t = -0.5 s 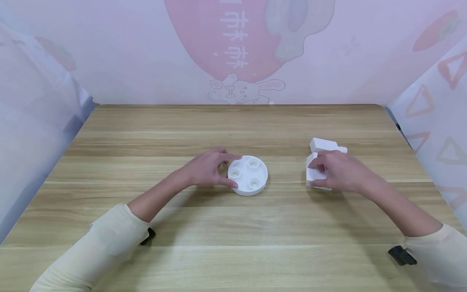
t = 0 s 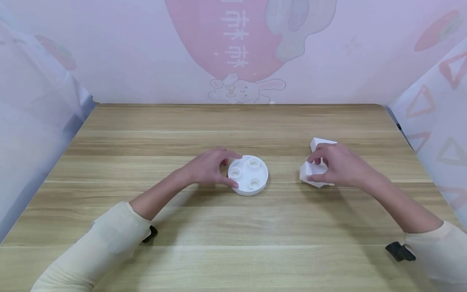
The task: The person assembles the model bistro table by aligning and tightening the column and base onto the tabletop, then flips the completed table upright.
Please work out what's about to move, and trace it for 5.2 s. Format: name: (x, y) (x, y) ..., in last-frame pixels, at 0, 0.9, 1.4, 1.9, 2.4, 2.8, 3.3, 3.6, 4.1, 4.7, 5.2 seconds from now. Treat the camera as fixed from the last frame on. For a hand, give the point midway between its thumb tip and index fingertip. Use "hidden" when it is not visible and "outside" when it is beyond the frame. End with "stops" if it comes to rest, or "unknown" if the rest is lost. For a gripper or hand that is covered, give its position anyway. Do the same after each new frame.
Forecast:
white square leg with threaded tip: (314, 174) (294, 158) (284, 157) (272, 161) (261, 170) (261, 172) (263, 174) (262, 175) (258, 180) (253, 177) (249, 174)
right hand: (298, 172) (288, 157) (282, 156) (271, 160) (261, 168) (260, 172) (257, 172) (255, 176) (247, 181) (245, 178) (238, 170)

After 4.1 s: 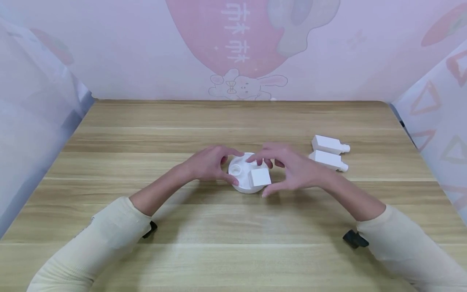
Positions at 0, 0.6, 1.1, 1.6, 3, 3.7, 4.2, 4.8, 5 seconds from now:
white square leg with threaded tip: (258, 178) (254, 175) (250, 172) (251, 171) (260, 170) (262, 174) (258, 176) stops
right hand: (247, 179) (245, 176) (238, 168) (242, 166) (257, 169) (254, 175) (252, 179) stops

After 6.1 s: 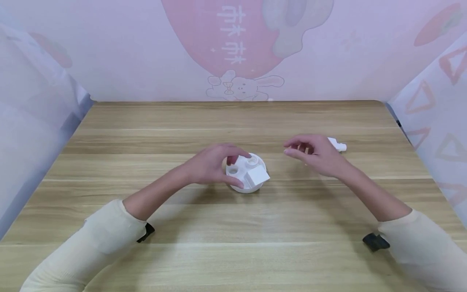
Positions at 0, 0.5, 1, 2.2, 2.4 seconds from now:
white square leg with threaded tip: (256, 177) (256, 176) (244, 175) (227, 166) (226, 165)
white square leg with threaded tip: (323, 158) (323, 158) (318, 161) (300, 156) (292, 156)
left hand: (237, 172) (250, 178) (235, 176) (216, 163) (217, 164)
right hand: (276, 152) (295, 144) (303, 154) (294, 155) (284, 153)

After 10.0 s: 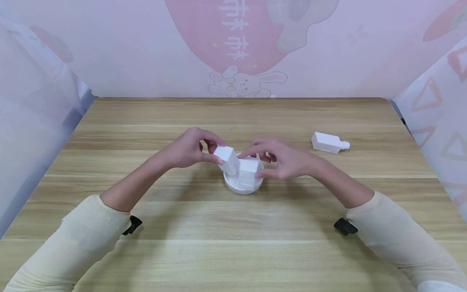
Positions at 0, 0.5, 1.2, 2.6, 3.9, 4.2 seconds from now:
left hand: (216, 156) (216, 156) (215, 155) (215, 157) (231, 157) (242, 172)
right hand: (238, 168) (244, 175) (245, 176) (243, 178) (264, 167) (276, 157)

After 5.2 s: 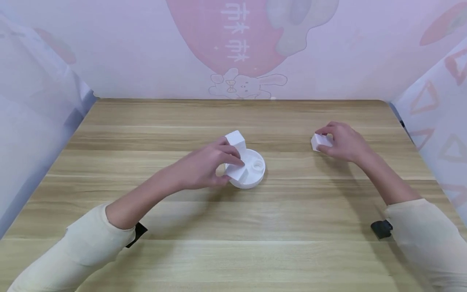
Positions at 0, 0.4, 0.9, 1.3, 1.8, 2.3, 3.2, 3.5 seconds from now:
white square leg with threaded tip: (237, 144) (238, 143) (245, 140) stops
white square leg with threaded tip: (236, 172) (235, 170) (231, 164) stops
white square leg with threaded tip: (322, 143) (320, 143) (301, 140) (277, 151) (264, 156) (262, 157) (263, 159) (265, 161)
left hand: (226, 172) (225, 170) (220, 163) stops
right hand: (307, 141) (307, 141) (292, 137) (274, 147) (262, 153) (258, 155) (259, 157) (255, 159)

